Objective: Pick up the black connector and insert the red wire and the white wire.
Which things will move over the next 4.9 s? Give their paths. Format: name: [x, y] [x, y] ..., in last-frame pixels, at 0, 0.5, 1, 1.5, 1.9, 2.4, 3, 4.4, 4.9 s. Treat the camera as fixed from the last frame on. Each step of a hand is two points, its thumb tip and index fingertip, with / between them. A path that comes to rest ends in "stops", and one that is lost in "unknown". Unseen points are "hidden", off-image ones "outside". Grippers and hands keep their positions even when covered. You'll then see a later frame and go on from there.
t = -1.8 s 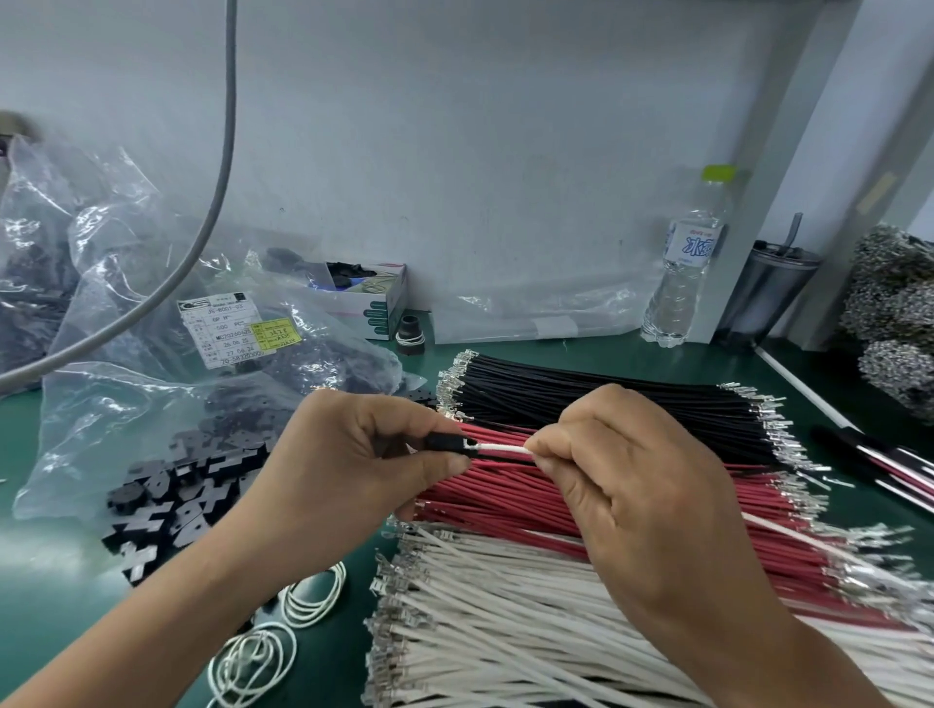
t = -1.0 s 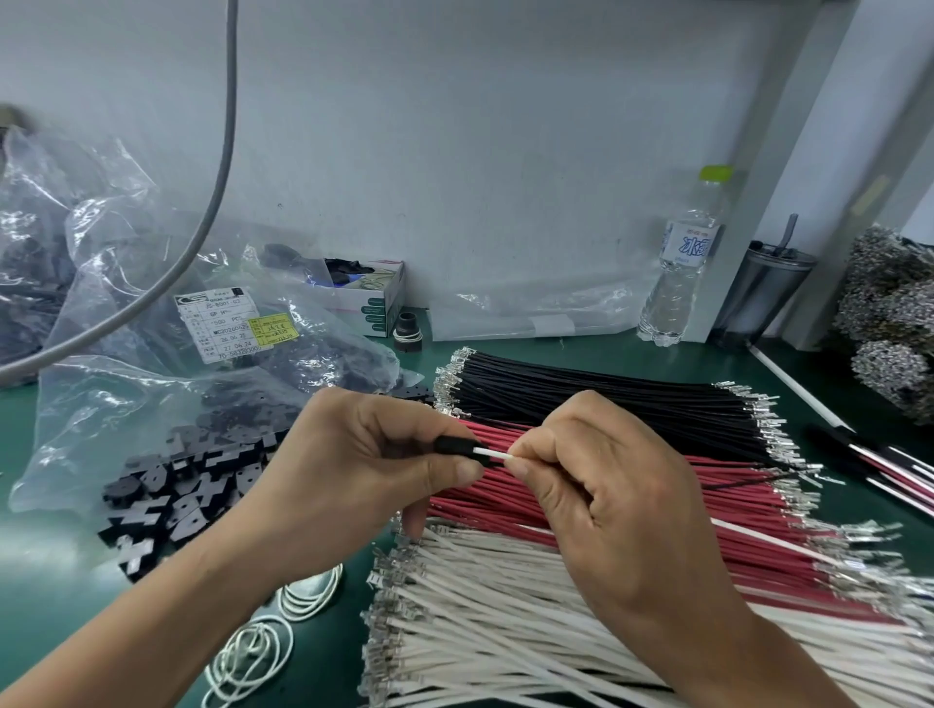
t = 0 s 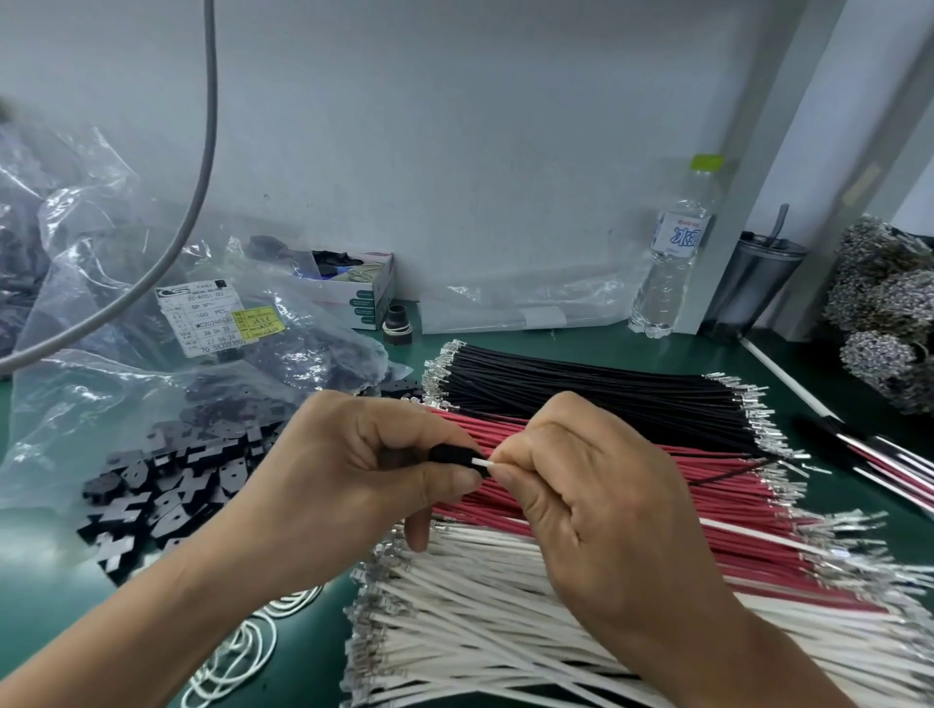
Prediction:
black connector with red and black wires: [452, 457] [420, 309] hidden hidden hidden hidden hidden hidden hidden
white wire: [483, 464] [534, 354] hidden hidden hidden hidden hidden hidden hidden
black connector: hidden hidden hidden hidden [347, 382] [363, 393] [361, 385] [408, 412] [410, 421]
black wire: hidden hidden hidden hidden hidden hidden [496, 321] [475, 409] [467, 422]
left hand: [474, 477]/[485, 466] [342, 349]/[341, 331] unknown
right hand: [503, 444]/[509, 465] [578, 380]/[565, 370] unknown

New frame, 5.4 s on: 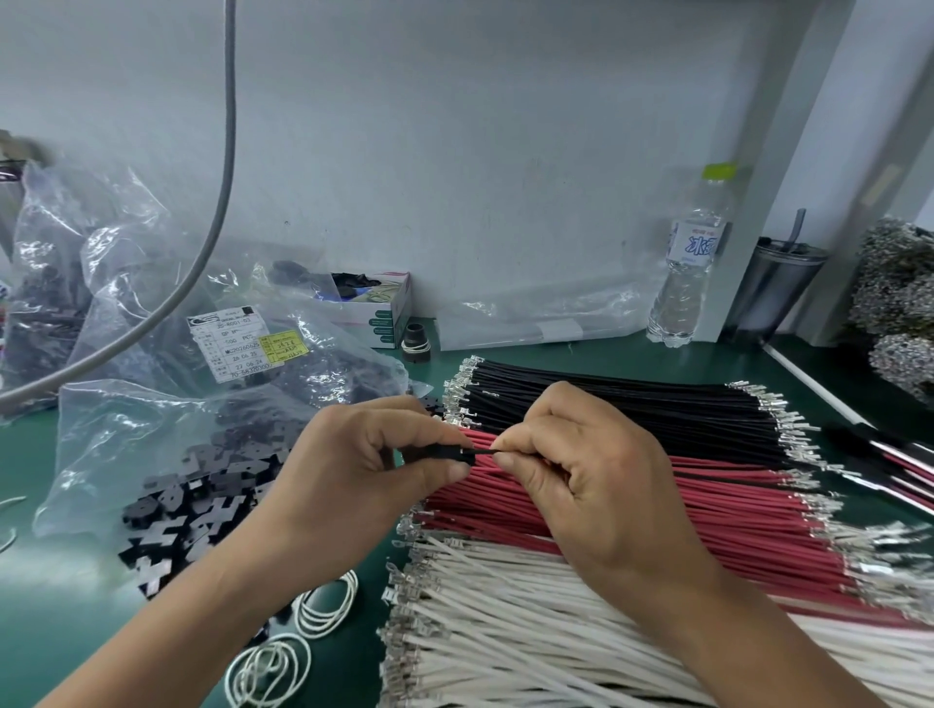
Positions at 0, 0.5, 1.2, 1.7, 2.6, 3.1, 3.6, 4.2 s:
black connector: [445, 454] [438, 428] [419, 407] [431, 421] [434, 440] [450, 443] [458, 444] [428, 430]
black wire: [486, 453] [499, 427] [522, 397] [519, 411] hidden hidden hidden [657, 489]
red wire: hidden hidden [479, 437] [494, 421] [485, 442] [489, 455] [493, 452] [556, 455]
left hand: [467, 465]/[481, 440] [454, 443]/[460, 411] [413, 410]/[423, 389] [421, 416]/[443, 416] [433, 425]/[450, 434] [464, 466]/[471, 441] [471, 465]/[479, 440] [448, 440]/[447, 420]
right hand: [496, 445]/[498, 453] [507, 429]/[508, 424] [525, 452]/[490, 442] [515, 431]/[505, 426] [512, 431]/[504, 428] [499, 445]/[505, 460] [503, 444]/[507, 459] [459, 569]/[458, 543]

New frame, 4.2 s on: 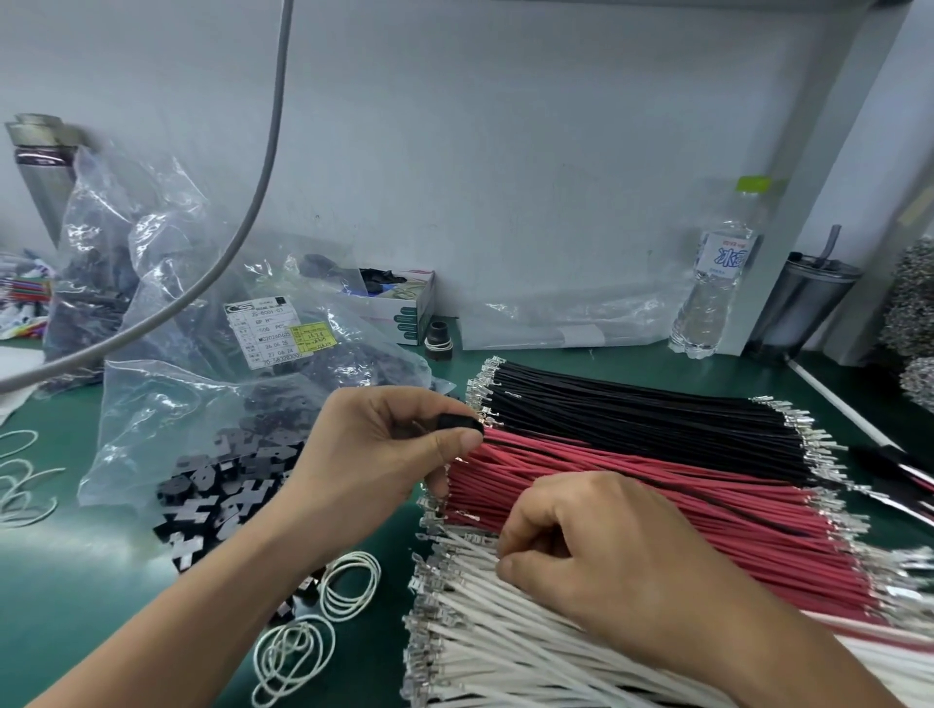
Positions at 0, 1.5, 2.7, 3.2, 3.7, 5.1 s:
black connector: [458, 425] [465, 440] [439, 395] hidden hidden hidden
black wire: [686, 496] [769, 523] [528, 422] hidden hidden hidden
red wire: [584, 457] [514, 458] [513, 415] hidden hidden hidden
white wire: [485, 555] [517, 452] [544, 416] hidden hidden hidden
left hand: [478, 436]/[477, 416] [477, 460]/[489, 433] [455, 407]/[457, 388] unknown
right hand: [484, 562]/[483, 537] [529, 461]/[534, 467] [550, 421]/[542, 427] unknown

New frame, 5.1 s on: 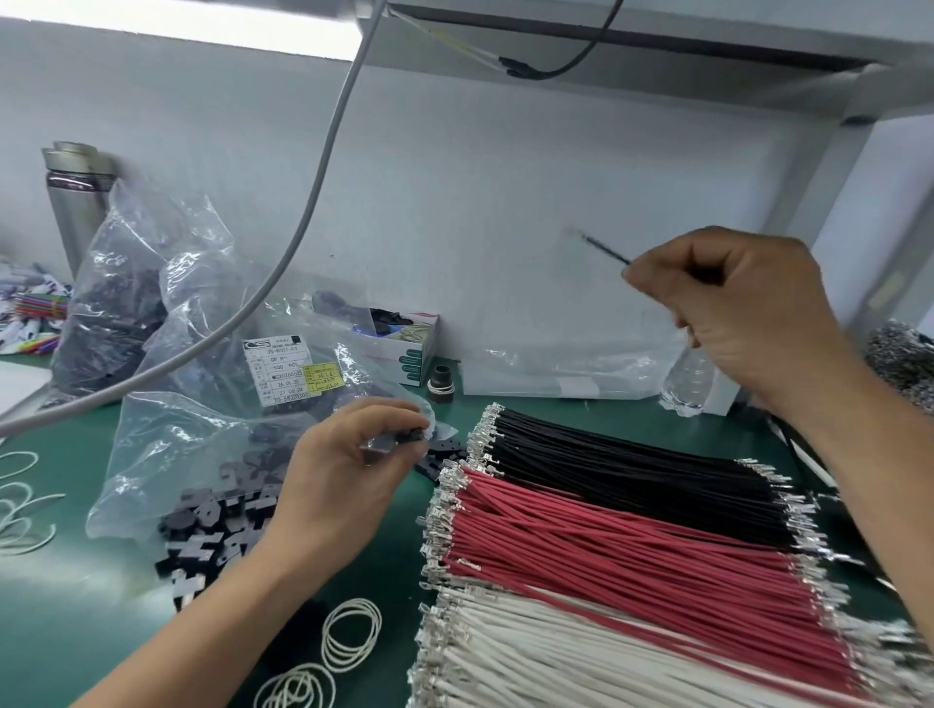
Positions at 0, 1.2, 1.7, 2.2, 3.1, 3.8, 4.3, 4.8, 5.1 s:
black connector: [406, 435] [472, 475] [483, 497] [485, 496] [489, 501] [458, 456] [453, 443] [464, 454] [454, 443]
black wire: [616, 255] [535, 483] [524, 500] [521, 503] [520, 505] [538, 468] [536, 454] [550, 461] [544, 453]
red wire: hidden hidden hidden hidden hidden hidden hidden [491, 511] [520, 492]
left hand: [421, 446]/[430, 425] [489, 499]/[492, 459] [495, 507]/[506, 474] [494, 510]/[502, 478] [501, 513]/[514, 478] [468, 471]/[469, 444] [454, 446]/[454, 410] [459, 452]/[457, 430] [447, 444]/[449, 429]
right hand: [631, 265]/[632, 269] [564, 490]/[559, 485] [539, 510]/[529, 497] [529, 506]/[524, 509] [522, 502]/[524, 515] [492, 542]/[499, 528] [498, 524]/[499, 508] [500, 518]/[491, 496] [545, 496]/[527, 492]

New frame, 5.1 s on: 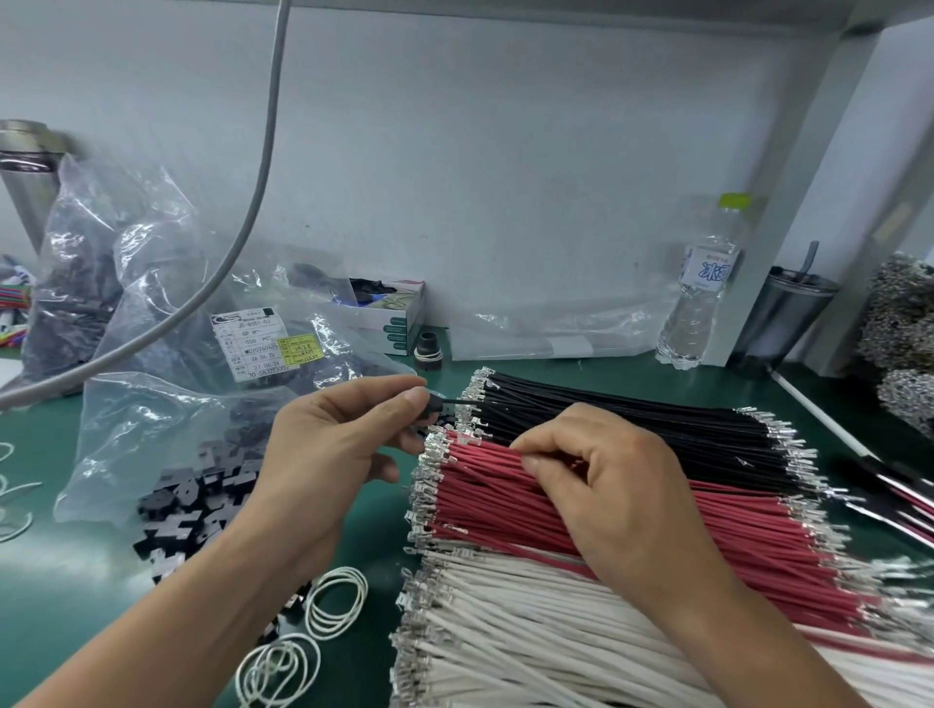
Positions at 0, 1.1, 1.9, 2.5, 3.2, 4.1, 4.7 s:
black connector: [430, 404] [452, 424] [453, 443] [470, 449] [451, 436] [462, 440] [474, 458]
red wire: [504, 451] [507, 436] [499, 451] [510, 454] [591, 457] [534, 457] [528, 474]
white wire: hidden hidden hidden hidden [502, 572] [551, 454] [531, 467]
left hand: [421, 405]/[427, 392] [447, 417]/[463, 421] [481, 463]/[480, 424] [484, 469]/[489, 450] [469, 452]/[470, 429] [475, 469]/[478, 437] [492, 483]/[499, 450]
right hand: [529, 454]/[510, 450] [531, 436]/[520, 443] [511, 457]/[514, 463] [521, 448]/[527, 456] [499, 577]/[483, 568] [572, 464]/[556, 450] [562, 467]/[552, 467]

